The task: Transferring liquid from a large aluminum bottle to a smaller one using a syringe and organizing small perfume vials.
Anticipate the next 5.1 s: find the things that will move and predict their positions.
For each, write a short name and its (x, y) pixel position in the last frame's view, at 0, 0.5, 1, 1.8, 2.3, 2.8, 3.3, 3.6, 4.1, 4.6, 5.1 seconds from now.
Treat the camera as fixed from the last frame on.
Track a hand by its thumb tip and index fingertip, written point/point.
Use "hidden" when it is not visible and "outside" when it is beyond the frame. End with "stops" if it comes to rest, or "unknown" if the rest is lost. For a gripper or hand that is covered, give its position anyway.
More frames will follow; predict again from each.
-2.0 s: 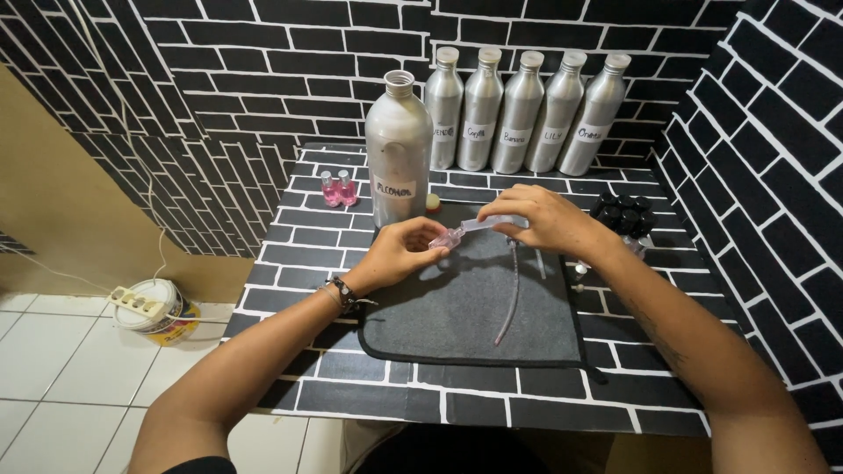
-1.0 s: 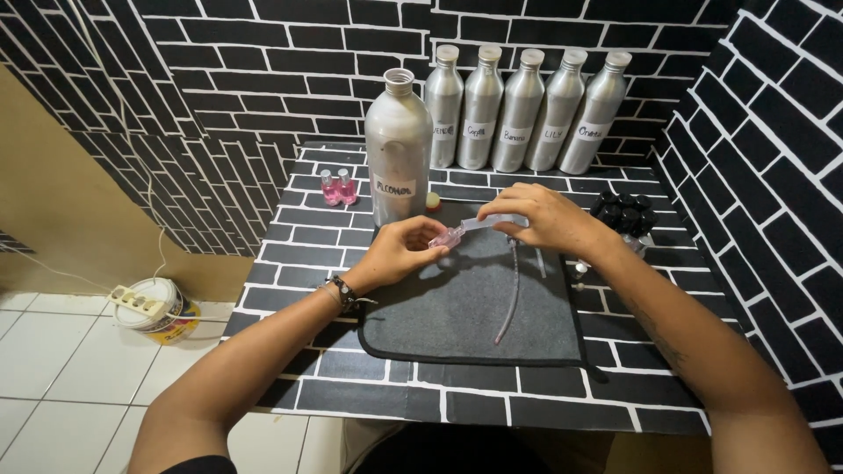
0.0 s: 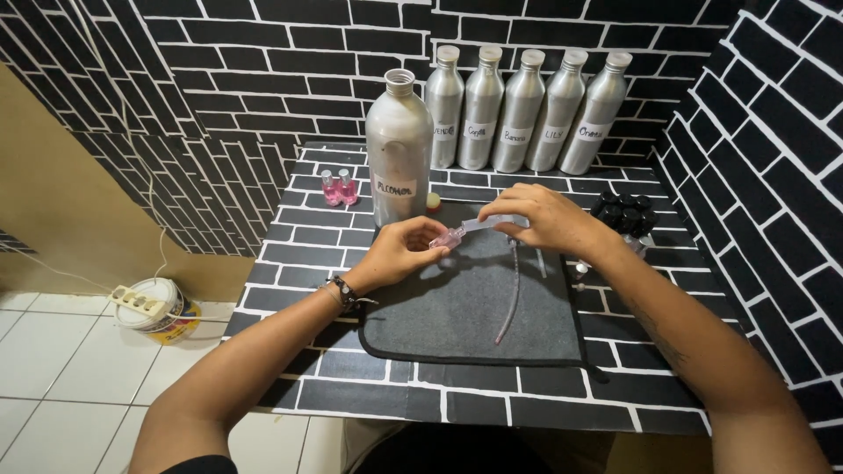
clear plastic measuring cylinder: (495, 221) (496, 220) (496, 220) (501, 209) (503, 206) (512, 182) (527, 164) (521, 144) (500, 155) (492, 178) (490, 183)
right hand: (495, 229)/(480, 218) (495, 230)/(481, 217) (495, 230)/(481, 218) (495, 219)/(482, 202) (498, 217)/(485, 197) (511, 195)/(503, 168) (520, 168)/(517, 143) (518, 138)/(516, 107) (499, 148)/(499, 125) (493, 172)/(491, 153) (487, 182)/(486, 160)

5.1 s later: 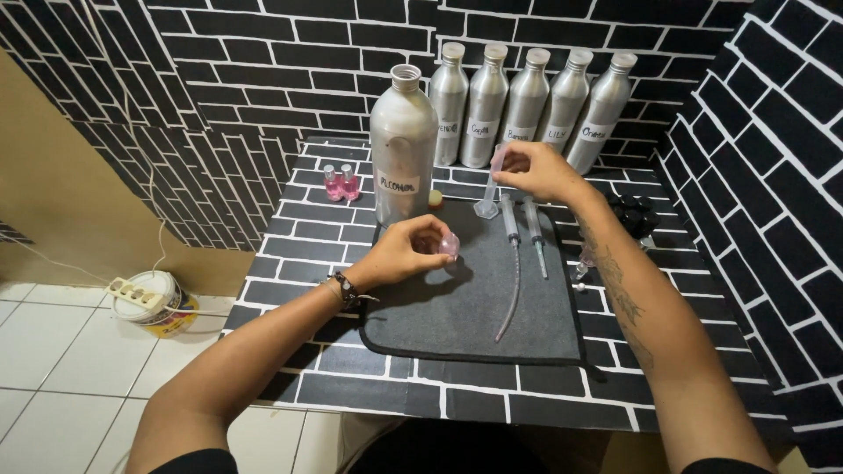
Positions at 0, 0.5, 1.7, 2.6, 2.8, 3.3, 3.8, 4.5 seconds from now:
small pink glass vial: (449, 246) (450, 245) (448, 250) (449, 256) (453, 257) (455, 260) (459, 262) (459, 269)
left hand: (452, 262)/(451, 241) (457, 263)/(451, 242) (453, 267)/(452, 243) (457, 270)/(454, 248) (460, 273)/(458, 250) (459, 275)/(454, 254) (462, 278)/(460, 255) (462, 288)/(463, 259)
right hand: (491, 181)/(490, 159) (491, 184)/(490, 163) (508, 198)/(499, 179) (534, 201)/(529, 177) (529, 210)/(520, 191) (493, 252)/(481, 239) (504, 248)/(501, 224) (502, 250)/(501, 227)

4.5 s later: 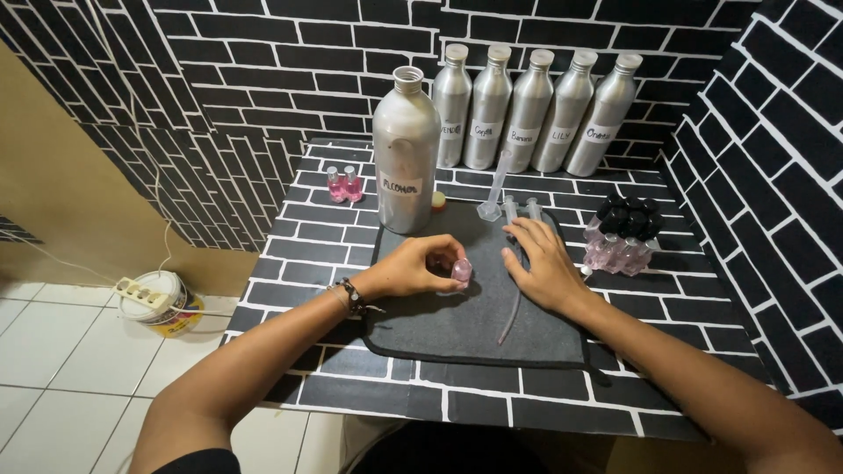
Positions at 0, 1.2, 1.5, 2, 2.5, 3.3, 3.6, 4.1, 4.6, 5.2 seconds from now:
large aluminum bottle labeled Alcohol: (406, 153) (405, 143) (396, 118) stops
translucent white bottle cap: (541, 58) (541, 58) (541, 58) (541, 58) (541, 58) (541, 58) (541, 58) (541, 58) (544, 61) (555, 87)
left hand: (464, 290)/(465, 261) (437, 200)/(369, 131) (430, 169)/(360, 107) (427, 162)/(361, 108) (435, 166)/(365, 111) (418, 236)/(416, 216) (416, 235)/(416, 221) stops
right hand: (505, 251)/(504, 228) (505, 252)/(502, 229) (506, 254)/(502, 229) (507, 255)/(503, 229) (509, 256)/(504, 229) (510, 251)/(507, 227) (552, 181)/(554, 156) (534, 77)/(535, 46) (528, 90)/(545, 68) (541, 99)/(556, 93)

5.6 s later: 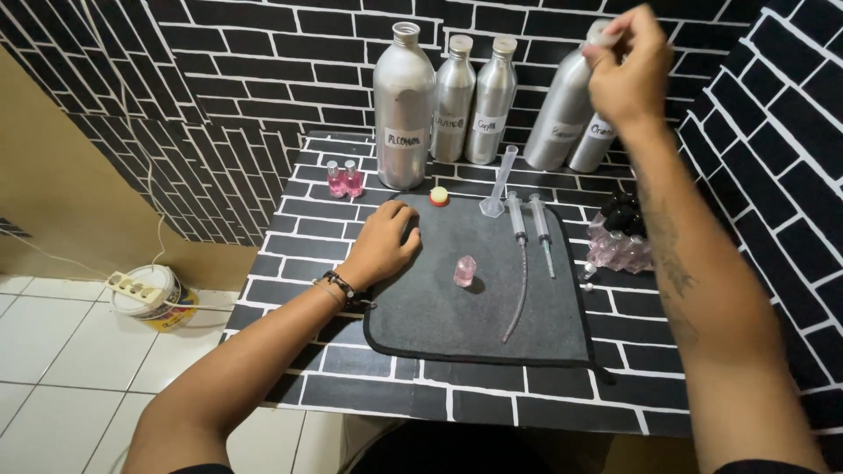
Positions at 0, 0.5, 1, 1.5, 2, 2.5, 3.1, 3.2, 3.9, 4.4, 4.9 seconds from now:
aluminum bottle labeled Banana: (566, 105) (558, 156) (499, 188) (500, 194) (500, 194) (497, 189) (432, 181) stops
translucent white bottle cap: (602, 33) (593, 59) (521, 120) (517, 133) (517, 133) (510, 132) (434, 120) stops
left hand: (417, 231)/(415, 218) (417, 232)/(415, 218) (417, 231)/(415, 217) (420, 227)/(418, 218) (465, 227)/(456, 191) (505, 225)/(486, 188) (441, 214)/(423, 181) (438, 215)/(420, 181) (433, 235)/(423, 182) (425, 240)/(423, 194) (423, 238)/(426, 198)
right hand: (586, 47)/(607, 34) (577, 88)/(598, 70) (509, 137)/(526, 125) (542, 128)/(550, 98) (527, 250)/(528, 225) (533, 257)/(527, 229) (538, 255)/(525, 228) (539, 255)/(525, 227) (523, 138)/(516, 114) (428, 129)/(428, 111) (433, 119)/(421, 114)

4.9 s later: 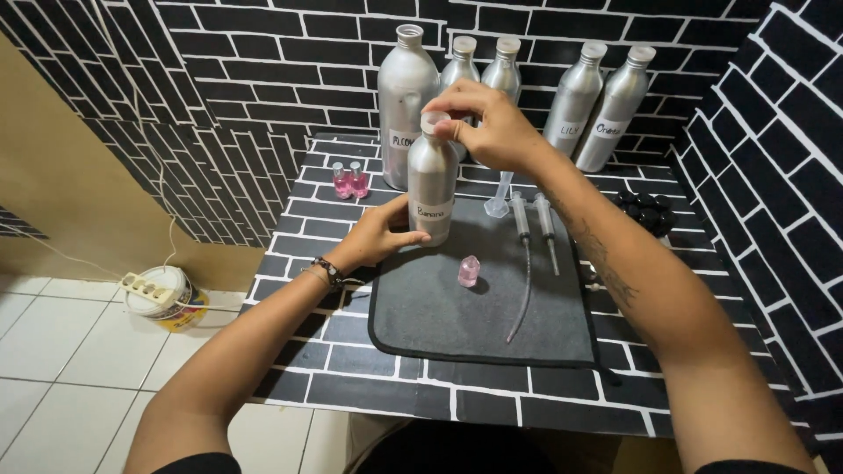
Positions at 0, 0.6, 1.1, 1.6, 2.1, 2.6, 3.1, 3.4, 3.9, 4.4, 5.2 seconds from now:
translucent white bottle cap: (435, 121) (436, 121) (436, 121) (436, 120) (436, 119) (437, 119) (477, 97) (525, 187) (548, 249) (564, 286) (558, 294)
right hand: (436, 122)/(424, 117) (430, 129)/(416, 108) (430, 131)/(414, 96) (422, 138)/(419, 84) (420, 140)/(417, 103) (421, 133)/(420, 98) (474, 105)/(456, 79) (523, 197)/(511, 172) (543, 265)/(540, 242) (564, 303)/(555, 288) (565, 318)/(554, 292)

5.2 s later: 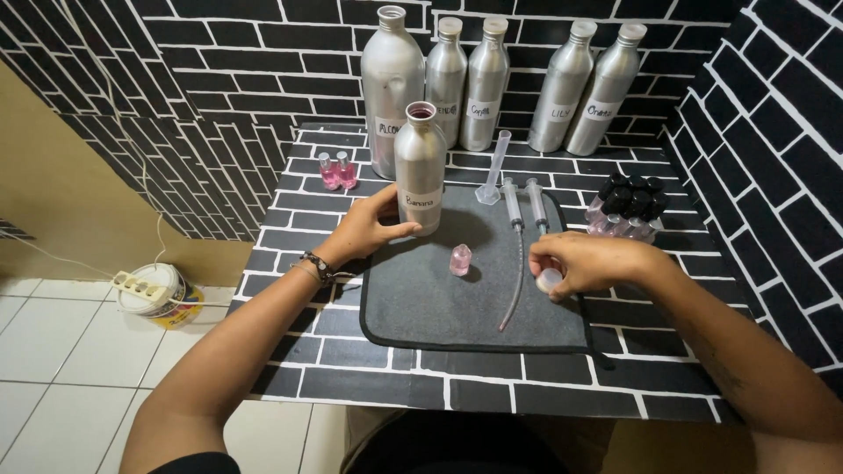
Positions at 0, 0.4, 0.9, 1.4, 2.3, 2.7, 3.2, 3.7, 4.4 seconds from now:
aluminum bottle labeled Banana: (420, 172) (420, 172) (419, 171) (419, 172) (416, 172) (418, 168) (429, 173) (432, 173) (440, 175)
syringe with long flexible tube: (514, 207) (514, 207) (509, 195) (573, 87) (627, 40) (666, 27) (633, 40) (522, 73) (524, 87)
right hand: (557, 303)/(546, 277) (519, 200)/(528, 192) (500, 201)/(515, 191) (581, 76)/(573, 51) (679, 21)/(674, 7) (720, 16)/outside (689, 22)/(681, 6) (567, 34)/(546, 34) (567, 36)/(536, 47)

